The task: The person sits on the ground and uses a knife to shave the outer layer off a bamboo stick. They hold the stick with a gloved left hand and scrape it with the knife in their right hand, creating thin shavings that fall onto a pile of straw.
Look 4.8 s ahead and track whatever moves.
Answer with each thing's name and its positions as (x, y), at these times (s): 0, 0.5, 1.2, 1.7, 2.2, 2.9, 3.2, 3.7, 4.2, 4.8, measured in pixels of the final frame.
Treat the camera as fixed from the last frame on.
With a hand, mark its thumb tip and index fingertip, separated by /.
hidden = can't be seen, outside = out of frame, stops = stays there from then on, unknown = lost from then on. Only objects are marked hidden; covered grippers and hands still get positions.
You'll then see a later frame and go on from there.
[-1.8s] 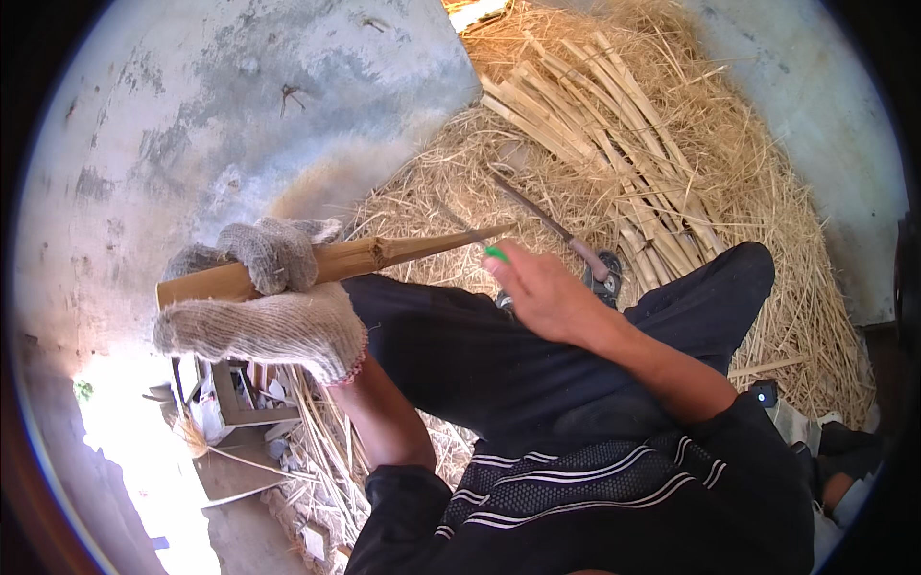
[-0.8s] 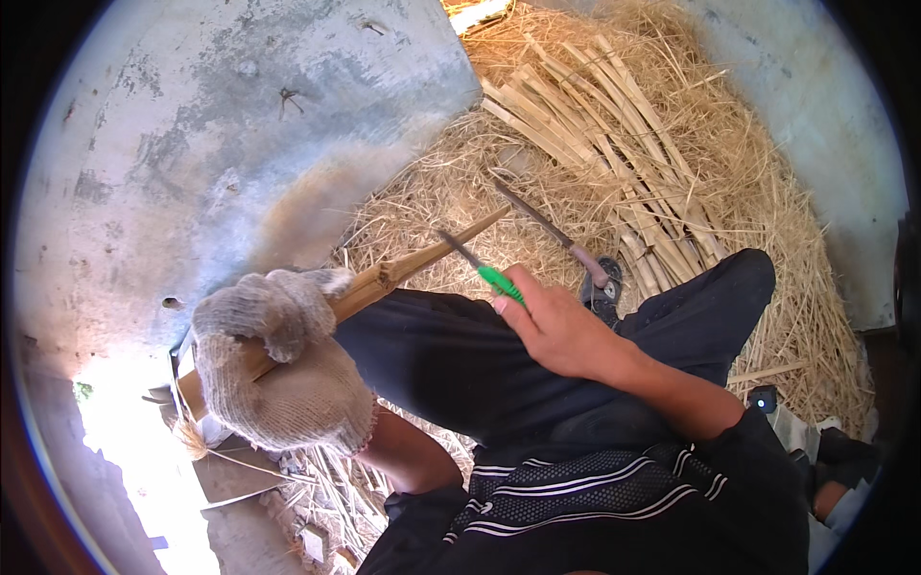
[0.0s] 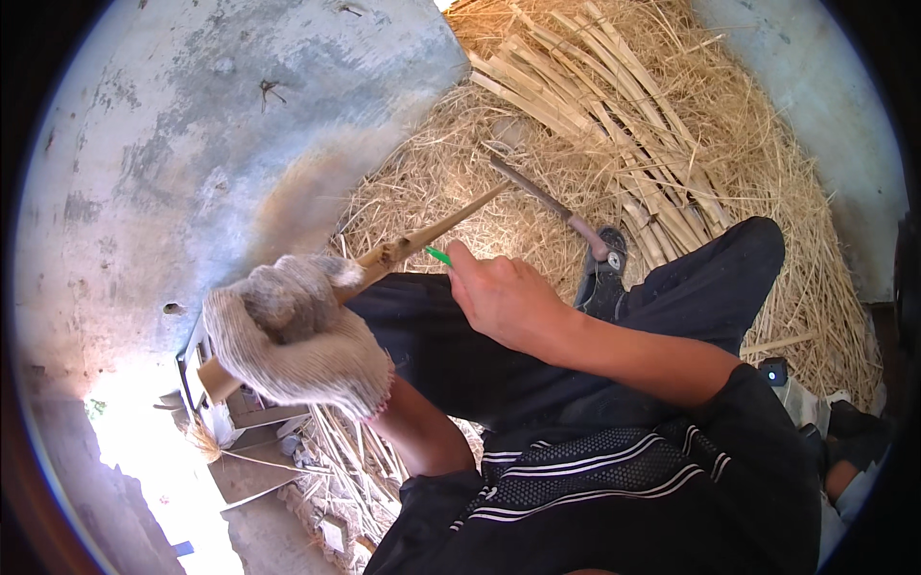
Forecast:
long split bamboo stick: (377, 264) (353, 280) (375, 265) (362, 258) (359, 253) (346, 255) (333, 243) (348, 234) (353, 234) (356, 215)
green-handled knife: (436, 254) (431, 244) (431, 255) (439, 230) (461, 226) (498, 200) (421, 256) (442, 250) (477, 232) (535, 224)
left hand: (218, 297)/(277, 339) (204, 312)/(256, 349) (214, 312)/(272, 358) (203, 298)/(243, 337) (197, 293)/(236, 333) (190, 284)/(224, 327) (153, 283)/(196, 320) (76, 272)/(150, 285) (107, 232)/(172, 270) (126, 196)/(170, 221)
right hand: (470, 274)/(477, 260) (458, 283)/(454, 257) (454, 279)/(467, 267) (454, 254)/(463, 241) (463, 251)/(470, 243) (507, 224)/(516, 222) (434, 275)/(449, 262) (454, 273)/(467, 263) (499, 245)/(506, 240) (548, 235)/(551, 228)

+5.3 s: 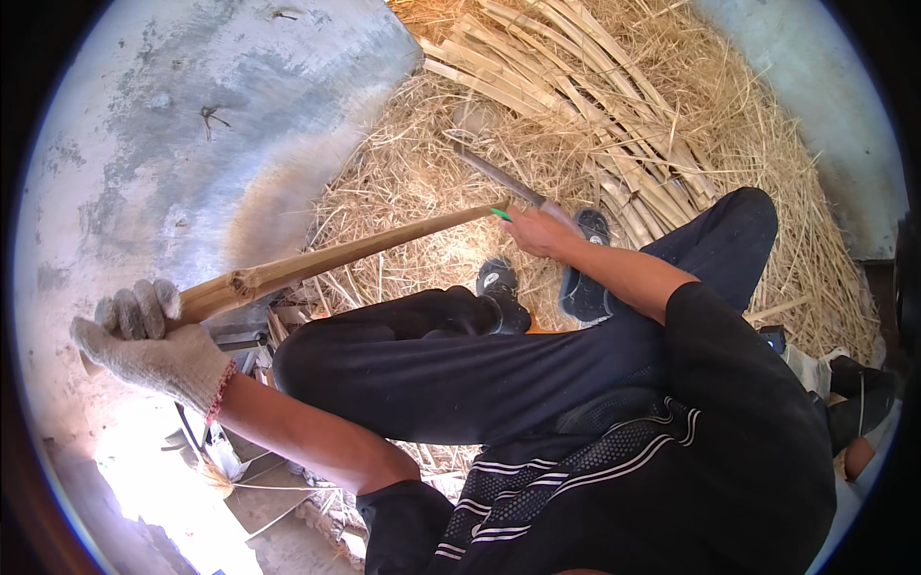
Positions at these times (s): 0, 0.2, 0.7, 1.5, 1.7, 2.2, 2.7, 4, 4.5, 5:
long split bamboo stick: (309, 264) (313, 255) (304, 273) (351, 368) (339, 364) (329, 344) (327, 312) (326, 292) (352, 352) (371, 364)
green-handled knife: (499, 214) (508, 205) (535, 201) (416, 312) (449, 267) (453, 261) (490, 227) (529, 213) (422, 307) (435, 311)
left hand: (76, 314)/(116, 330) (76, 306)/(119, 333) (82, 319)/(124, 354) (113, 512)/(217, 499) (102, 497)/(201, 490) (89, 476)/(181, 458) (78, 423)/(160, 416) (95, 399)/(155, 410) (115, 517)/(214, 508) (119, 532)/(230, 514)
right hand: (512, 225)/(519, 218) (518, 216)/(520, 209) (548, 214)/(555, 210) (453, 332)/(466, 309) (463, 296)/(477, 278) (466, 283)/(471, 265) (496, 242)/(503, 232) (540, 231)/(542, 221) (440, 343)/(456, 319) (455, 341)/(472, 321)

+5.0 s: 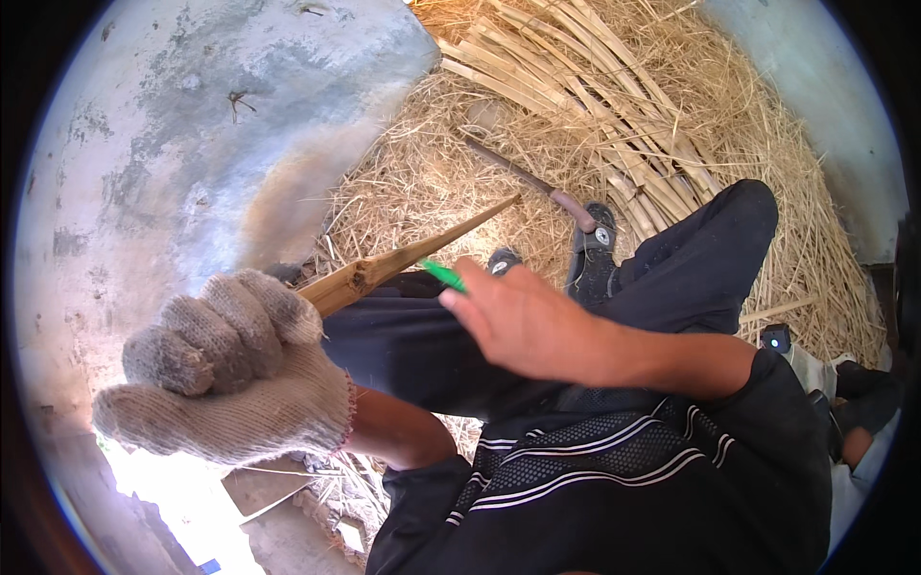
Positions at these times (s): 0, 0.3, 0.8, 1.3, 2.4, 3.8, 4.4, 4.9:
long split bamboo stick: (371, 270) (363, 279) (369, 256) (335, 254) (336, 233) (322, 263) (361, 247) (329, 246)
green-handled knife: (437, 272) (429, 279) (483, 228) (448, 228) (514, 194) (419, 243) (494, 274) (431, 232)
left hand: (97, 402)/(215, 405) (94, 391)/(211, 394) (83, 370)/(202, 380) (81, 320)/(173, 346) (85, 268)/(163, 291) (98, 335)/(173, 349) (86, 322)/(195, 339) (86, 324)/(180, 338)
right hand: (454, 299)/(472, 283) (447, 305)/(466, 287) (479, 257)/(491, 247) (472, 241)/(473, 232) (526, 204)/(528, 200) (447, 265)/(457, 249) (503, 283)/(508, 270) (464, 263)/(475, 250)

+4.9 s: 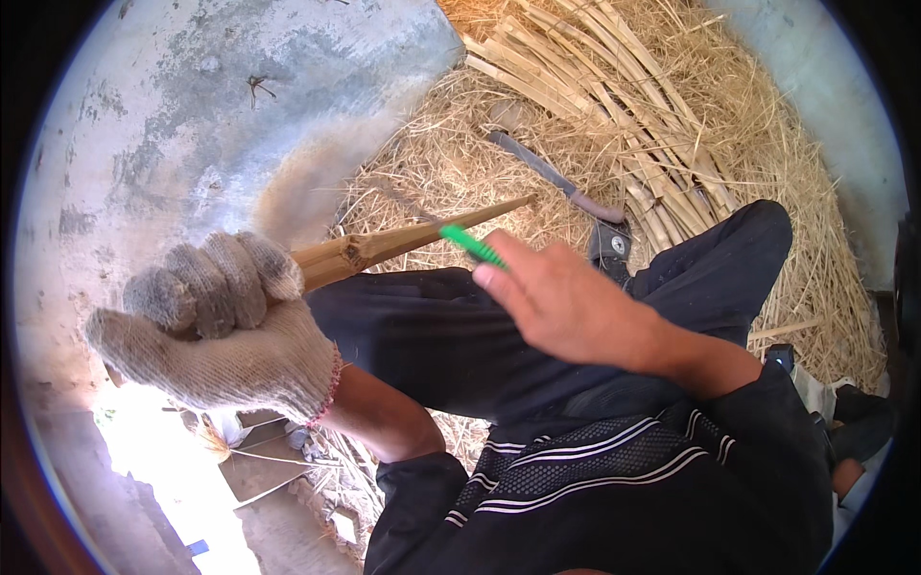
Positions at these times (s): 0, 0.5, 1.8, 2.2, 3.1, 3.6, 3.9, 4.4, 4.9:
long split bamboo stick: (363, 250) (382, 272) (358, 255) (365, 251) (354, 265) (361, 269) (358, 268) (377, 254) (379, 245)
green-handled knife: (458, 236) (452, 270) (482, 228) (494, 218) (452, 245) (456, 243) (450, 241) (539, 206) (526, 206)
left hand: (94, 325)/(198, 341) (107, 371)/(221, 379) (104, 309)/(189, 333) (108, 304)/(187, 321) (113, 347)/(198, 361) (112, 365)/(204, 356) (108, 353)/(198, 357) (99, 332)/(198, 344) (89, 335)/(189, 341)
right hand: (490, 270)/(500, 257) (466, 306)/(481, 288) (489, 251)/(499, 242) (504, 240)/(514, 236) (466, 273)/(478, 267) (482, 261)/(497, 255) (484, 254)/(492, 248) (540, 220)/(550, 220) (531, 218)/(541, 218)

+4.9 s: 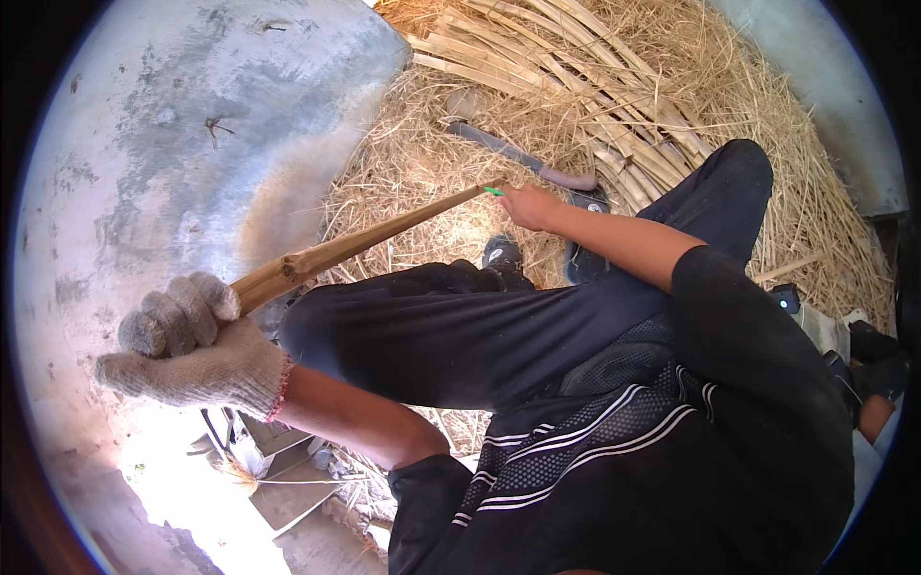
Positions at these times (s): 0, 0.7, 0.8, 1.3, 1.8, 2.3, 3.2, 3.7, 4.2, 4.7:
long split bamboo stick: (319, 259) (324, 268) (318, 273) (312, 294) (328, 301) (332, 311) (334, 271) (315, 278) (303, 262) (314, 264)
green-handled knife: (492, 191) (533, 180) (518, 178) (529, 190) (492, 197) (422, 296) (475, 223) (450, 232) (424, 227) (418, 239)
left hand: (87, 382)/(170, 375) (110, 399)/(176, 385) (111, 399)/(176, 387) (126, 422)/(191, 403) (149, 447)/(203, 417) (165, 516)/(226, 451) (111, 454)/(197, 407) (108, 412)/(185, 396) (91, 376)/(172, 370) (92, 384)/(185, 377)
right hand: (498, 203)/(510, 201) (546, 190)/(548, 189) (536, 191)/(538, 190) (540, 193)/(541, 184) (502, 205)/(520, 205) (447, 332)/(471, 320) (478, 247)/(493, 245) (472, 245)/(482, 240) (452, 244)/(461, 244) (444, 259)/(461, 256)

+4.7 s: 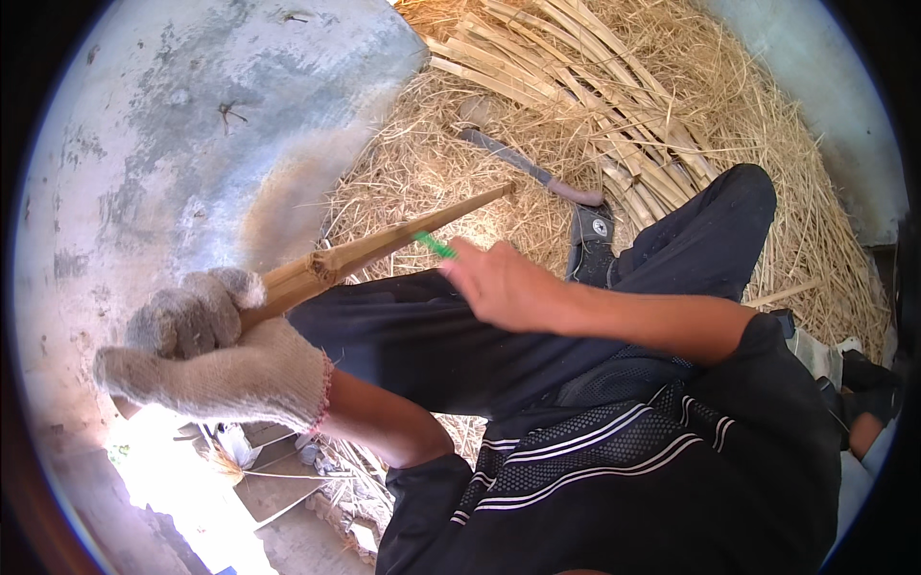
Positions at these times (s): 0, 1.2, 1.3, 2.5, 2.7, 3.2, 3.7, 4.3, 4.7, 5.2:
long split bamboo stick: (338, 262) (336, 266) (333, 270) (324, 276) (333, 265) (339, 240) (324, 255) (328, 277) (327, 279) (301, 314)
green-handled knife: (430, 243) (440, 238) (409, 259) (498, 211) (571, 197) (514, 197) (530, 193) (426, 247) (458, 230) (480, 203)
left hand: (97, 366)/(196, 365) (101, 378)/(188, 372) (103, 384)/(189, 374) (99, 368)/(184, 372) (104, 352)/(183, 361) (97, 328)/(174, 343) (105, 338)/(175, 349) (114, 376)/(189, 373) (106, 375)/(184, 377) (170, 565)/(196, 550)
right hand: (455, 265)/(471, 262) (450, 259)/(466, 258) (442, 272)/(456, 264) (524, 222)/(532, 224) (576, 205)/(578, 203) (520, 213)/(523, 208) (543, 202)/(544, 203) (455, 264)/(472, 256) (492, 242)/(504, 242) (486, 223)/(507, 229)

